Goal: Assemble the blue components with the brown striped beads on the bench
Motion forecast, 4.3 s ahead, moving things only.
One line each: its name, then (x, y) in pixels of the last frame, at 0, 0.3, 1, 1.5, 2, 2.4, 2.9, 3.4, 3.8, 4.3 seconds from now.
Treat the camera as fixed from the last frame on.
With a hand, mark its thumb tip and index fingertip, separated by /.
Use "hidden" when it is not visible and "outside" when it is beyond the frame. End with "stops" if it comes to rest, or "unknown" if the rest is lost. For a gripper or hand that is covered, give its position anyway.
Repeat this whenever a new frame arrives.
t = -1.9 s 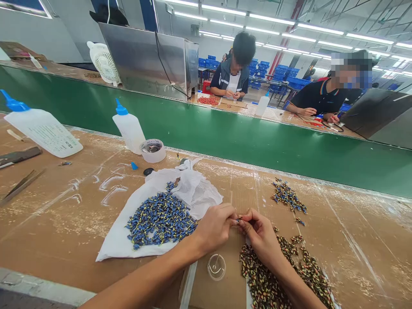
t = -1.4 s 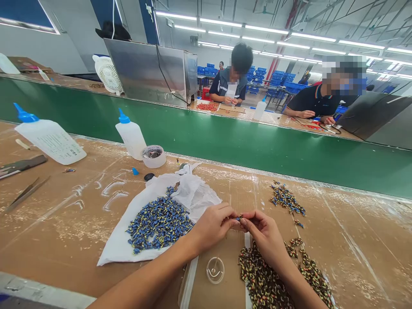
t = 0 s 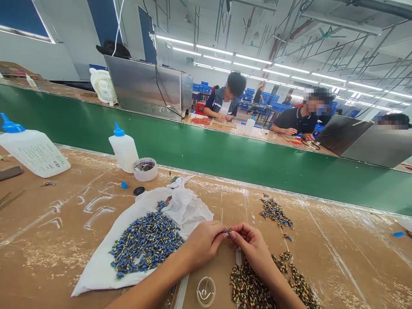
left hand: (225, 234)/(225, 243) (225, 234)/(224, 243) (225, 234)/(224, 243) (226, 236)/(226, 245) (228, 237)/(230, 245) (228, 239)/(228, 246) (226, 240)/(231, 248) (226, 241)/(230, 246) (230, 240)/(228, 249) (230, 237)/(227, 252)
right hand: (232, 232)/(230, 235) (231, 233)/(231, 237) (232, 233)/(230, 238) (233, 235)/(231, 238) (233, 236)/(232, 241) (232, 236)/(233, 242) (232, 238)/(234, 247) (233, 239)/(235, 248) (236, 234)/(233, 240) (238, 235)/(230, 228)

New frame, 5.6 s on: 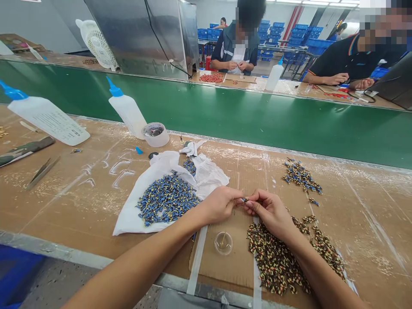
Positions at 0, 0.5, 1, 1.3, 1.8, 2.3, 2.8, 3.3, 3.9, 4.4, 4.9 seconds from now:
blue component joined with brown striped bead: (245, 199) (246, 202) (244, 202) (245, 203) (244, 200) (302, 177) (288, 178) hidden hidden hidden hidden
small blue component: hidden hidden hidden hidden hidden hidden (236, 209) (236, 209) (232, 205) (232, 201) (232, 200)
left hand: (238, 201)/(237, 210) (238, 206)/(239, 213) (235, 206)/(236, 212) (235, 207)/(236, 213) (245, 205)/(240, 214) (204, 215)/(206, 212) (201, 214)/(204, 212) (228, 198)/(228, 200) (235, 196)/(240, 199) (242, 198)/(243, 199) (241, 198)/(244, 198)
right hand: (247, 202)/(249, 206) (249, 205)/(254, 212) (248, 205)/(253, 211) (248, 206)/(253, 212) (246, 203)/(247, 208) (301, 174)/(304, 170) (290, 178)/(289, 177) (269, 190)/(264, 191) (227, 236)/(224, 232) (225, 243)/(225, 248) (230, 236)/(227, 249)

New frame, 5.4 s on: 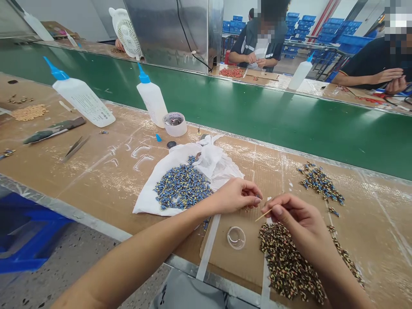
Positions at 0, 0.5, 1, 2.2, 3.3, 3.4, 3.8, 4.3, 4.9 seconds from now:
wooden toothpick: (263, 215) (269, 198) (266, 198) (238, 235) (237, 231) stops
small blue component: (259, 202) (260, 204) (259, 204) (255, 201) (266, 197) (267, 195) (264, 196) (262, 196) (256, 202)
brown striped bead: hidden hidden hidden hidden (298, 209) (297, 204) (269, 194) (265, 195) (263, 202)
left hand: (262, 202)/(264, 203) (261, 207)/(264, 207) (261, 207)/(263, 207) (255, 202)/(257, 203) (258, 198)/(260, 199) (258, 198)/(260, 196) (260, 198)/(261, 199) (262, 198)/(260, 201) (255, 199)/(255, 204)
right hand: (272, 208)/(269, 211) (279, 197)/(276, 196) (273, 198)/(271, 198) (245, 234)/(238, 239) (299, 209)/(301, 212) (297, 205)/(301, 210) (271, 197)/(274, 198) (267, 198)/(268, 200) (263, 204)/(267, 211)

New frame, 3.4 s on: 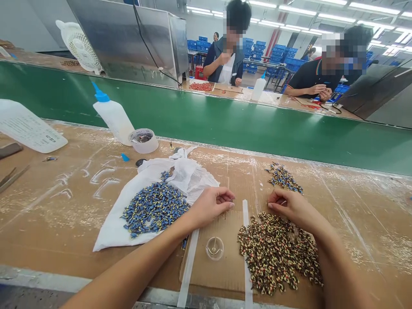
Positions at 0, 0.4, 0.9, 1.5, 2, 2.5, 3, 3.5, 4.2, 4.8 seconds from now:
small blue component: (233, 203) (234, 205) (235, 205) (234, 210) (233, 214) (235, 204) stops
brown striped bead: (268, 204) (242, 200) (238, 201) (237, 209) (235, 213) (239, 203) (239, 203) (240, 204) stops
left hand: (233, 205)/(235, 203) (235, 206)/(236, 206) (236, 206)/(235, 209) (231, 207)/(231, 212) (227, 212)/(230, 217) (235, 207)/(236, 206) (232, 206)/(235, 211) (230, 209)/(231, 218) (229, 214)/(232, 219) (237, 208)/(230, 223)
right hand: (269, 205)/(272, 208) (243, 203)/(246, 203) (240, 204)/(242, 206) (238, 211)/(243, 217) (234, 214)/(243, 219) (241, 206)/(244, 208) (241, 205)/(241, 205) (241, 208)/(243, 213) (241, 210)/(244, 215) (241, 209)/(237, 206)

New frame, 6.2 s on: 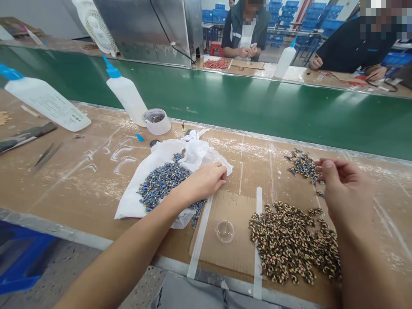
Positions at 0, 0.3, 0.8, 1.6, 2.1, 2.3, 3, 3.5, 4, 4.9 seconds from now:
wooden toothpick: (225, 227) (225, 227) (226, 227) (238, 220) (261, 188) (257, 190) (255, 192) (243, 219) (225, 226) (225, 226)
small blue component: hidden (229, 170) (241, 189) (248, 196) (250, 201) (250, 200) (250, 201) (247, 200) (248, 196) (248, 194)
left hand: (223, 180)/(223, 182) (226, 173)/(228, 175) (239, 190)/(243, 191) (248, 199)/(251, 198) (251, 203)/(251, 201) (250, 203)/(250, 201) (250, 204)/(251, 202) (247, 203)/(250, 203) (248, 198)/(250, 198) (248, 196)/(248, 195)
right hand: (325, 167)/(320, 164) (247, 208)/(242, 206) (227, 225)/(227, 231) (244, 213)/(243, 215) (268, 188)/(268, 186) (264, 191)/(263, 189) (260, 192)/(259, 193) (251, 215)/(249, 216) (311, 186)/(309, 182) (292, 185)/(294, 187)

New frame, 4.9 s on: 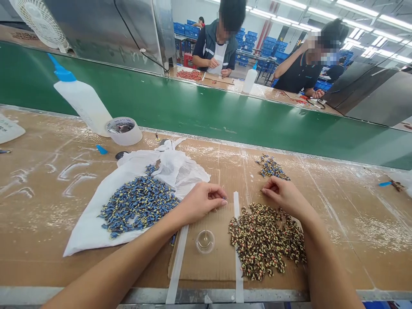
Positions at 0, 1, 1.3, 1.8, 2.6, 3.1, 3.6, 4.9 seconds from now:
brown striped bead: (262, 190) (229, 193) (229, 195) (227, 200) (224, 209) (229, 196) (228, 195) (227, 201)
left hand: (227, 203)/(227, 203) (225, 199)/(224, 203) (224, 197)/(222, 203) (219, 202)/(220, 206) (219, 208)/(218, 215) (224, 200)/(224, 204) (221, 199)/(219, 208) (216, 208)/(218, 213)
right hand: (263, 188)/(264, 190) (231, 197)/(231, 195) (231, 199)/(230, 198) (228, 203)/(229, 205) (228, 209)/(230, 216) (231, 197)/(231, 199) (230, 197)/(229, 197) (229, 203)/(230, 208)

